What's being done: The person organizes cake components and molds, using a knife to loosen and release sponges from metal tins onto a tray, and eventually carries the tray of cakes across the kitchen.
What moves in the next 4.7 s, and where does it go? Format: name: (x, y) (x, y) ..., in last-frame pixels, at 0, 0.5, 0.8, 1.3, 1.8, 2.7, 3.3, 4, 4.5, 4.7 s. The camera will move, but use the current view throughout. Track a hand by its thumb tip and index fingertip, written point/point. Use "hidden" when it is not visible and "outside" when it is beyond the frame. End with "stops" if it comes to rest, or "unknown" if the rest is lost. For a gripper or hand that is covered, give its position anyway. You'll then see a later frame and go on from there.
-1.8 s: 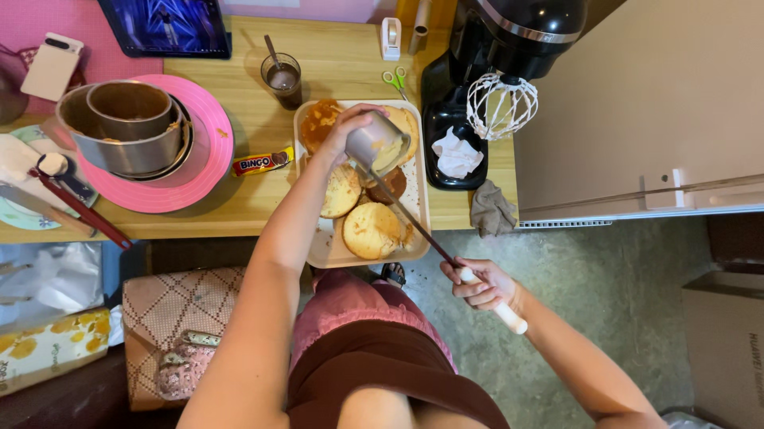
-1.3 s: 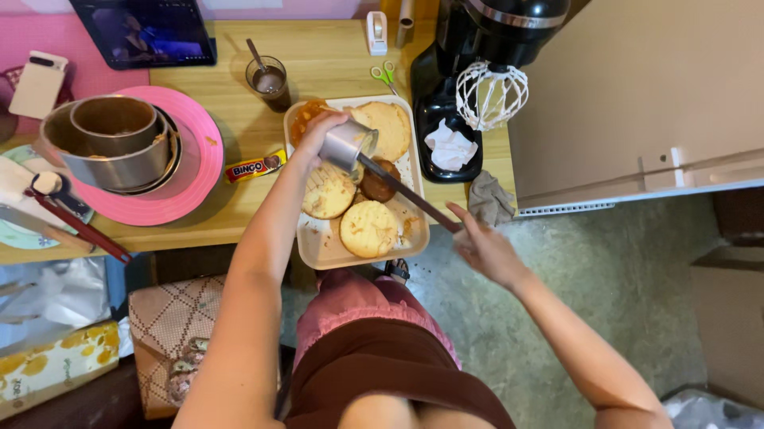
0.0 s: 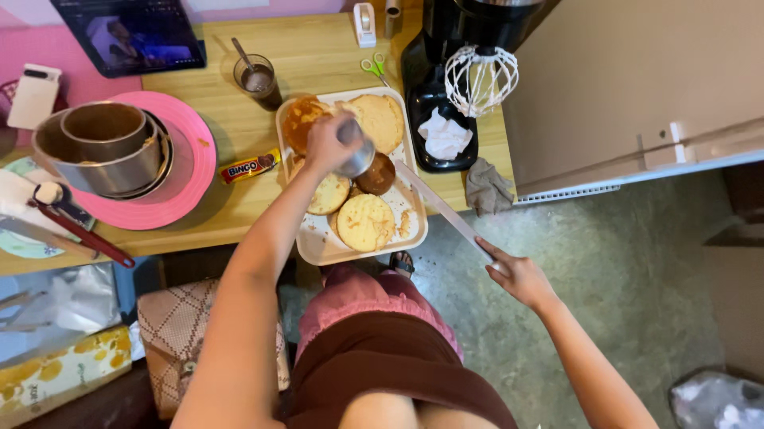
long white-handled knife: (454, 218) (433, 216) (428, 200) (389, 158) (378, 165) (397, 177) (437, 190) (440, 206) (462, 242) (463, 245)
small round metal tin: (351, 148) (344, 139) (271, 112) (124, 35) (106, 76) hidden hidden (319, 53) stops
small golden sponge cake: (366, 160) (363, 162) (348, 134) (348, 134) (348, 134) (348, 134) (348, 134) (365, 141) stops
small dark brown cake: (376, 174) (376, 174) (376, 174) (376, 174) (376, 174) (376, 174) (376, 174) (376, 174) (376, 174) (394, 183)
left hand: (361, 141)/(353, 115) (343, 126)/(332, 109) (230, 111)/(264, 97) (133, 58)/(38, 4) (95, 66)/(36, 21) unknown
right hand: (489, 270)/(479, 237) (467, 269)/(459, 236) (458, 257)/(455, 223) (416, 219)/(415, 185) (407, 224)/(405, 190) (416, 229)/(416, 195) (445, 244)/(451, 212) (446, 261)/(454, 230) (468, 291)/(475, 261) (468, 293)/(475, 263)

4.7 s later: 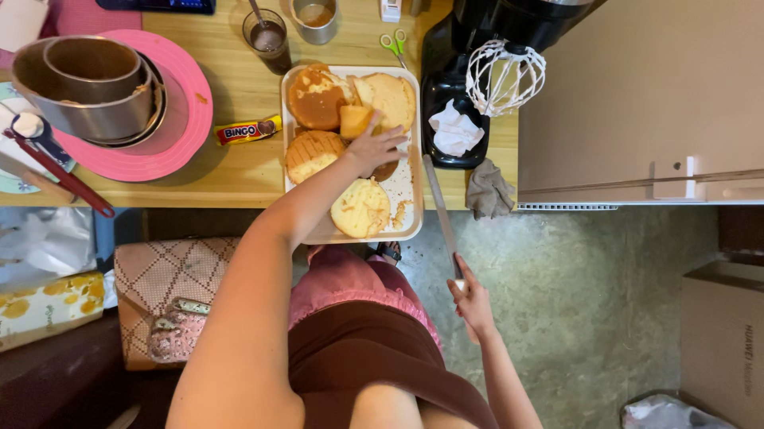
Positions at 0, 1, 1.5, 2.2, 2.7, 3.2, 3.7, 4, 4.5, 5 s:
long white-handled knife: (448, 235) (452, 239) (445, 229) (410, 212) (338, 222) (184, 417) outside outside outside outside
small golden sponge cake: (355, 120) (371, 137) (361, 128) (318, 226) (293, 254) stops
small dark brown cake: (383, 166) (387, 183) stops
left hand: (371, 160)/(409, 146) (366, 171)/(396, 129) (360, 150)/(352, 115) (315, 224)/(297, 222) (311, 285)/(281, 283) outside outside outside outside outside
right hand: (448, 283)/(458, 254) (452, 287)/(463, 258) (444, 272)/(453, 243) (429, 263)/(427, 230) (371, 274)/(358, 243) outside outside outside outside outside

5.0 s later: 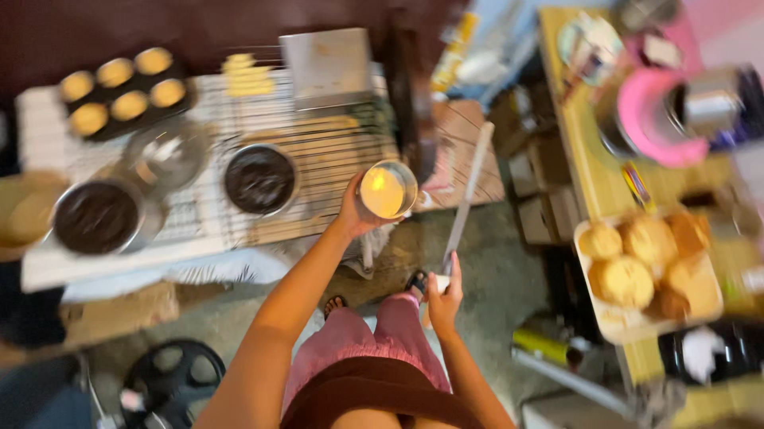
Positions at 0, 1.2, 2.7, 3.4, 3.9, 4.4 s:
long white-handled knife: (462, 214) (473, 250) (709, 359) (719, 327) (718, 335) (718, 335)
small golden sponge cake: (600, 241) (600, 241) (600, 241) (600, 241) (600, 241) (597, 282)
small metal tin with yellow cake: (387, 191) (237, 51) hidden hidden hidden hidden
white tray of cakes: (647, 271) (647, 271) (647, 271) (647, 271) (637, 296) (621, 296)
small dark brown cake: (671, 303) (671, 303) (671, 303) (671, 303) (671, 303) (663, 333)
left hand: (359, 173)/(393, 175) (300, 64)/(251, 29) (628, 292)/(641, 281) (640, 252)/(649, 242) (620, 246)/(603, 234) (618, 234)/(595, 240)
right hand: (430, 276)/(454, 254) (444, 294)/(470, 275) (674, 387)/(691, 393) (691, 358)/(709, 351) (657, 373)/(661, 377) (635, 365)/(623, 368)

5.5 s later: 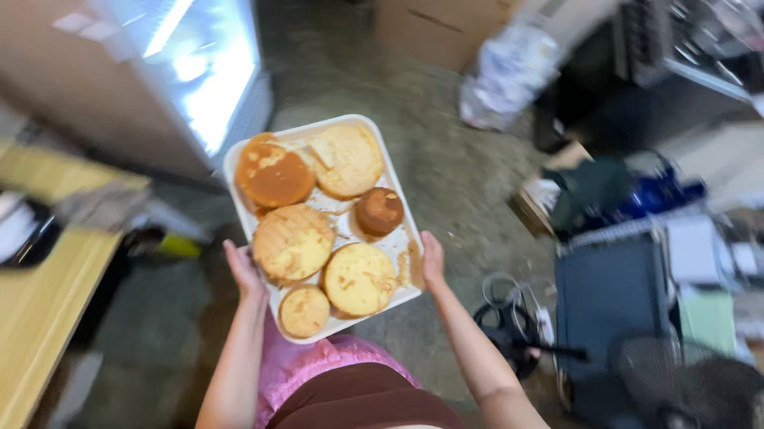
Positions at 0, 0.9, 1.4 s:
small golden sponge cake: (304, 311) (417, 244) (434, 211)
white tray of cakes: (325, 226) (482, 226) (493, 216)
small dark brown cake: (378, 211) (533, 253) (537, 238)
left hand: (223, 245)/(251, 246) (433, 157)/(452, 183) (470, 139)/(483, 168)
right hand: (423, 233)/(416, 240) (532, 299)/(520, 292) (526, 283)/(522, 282)

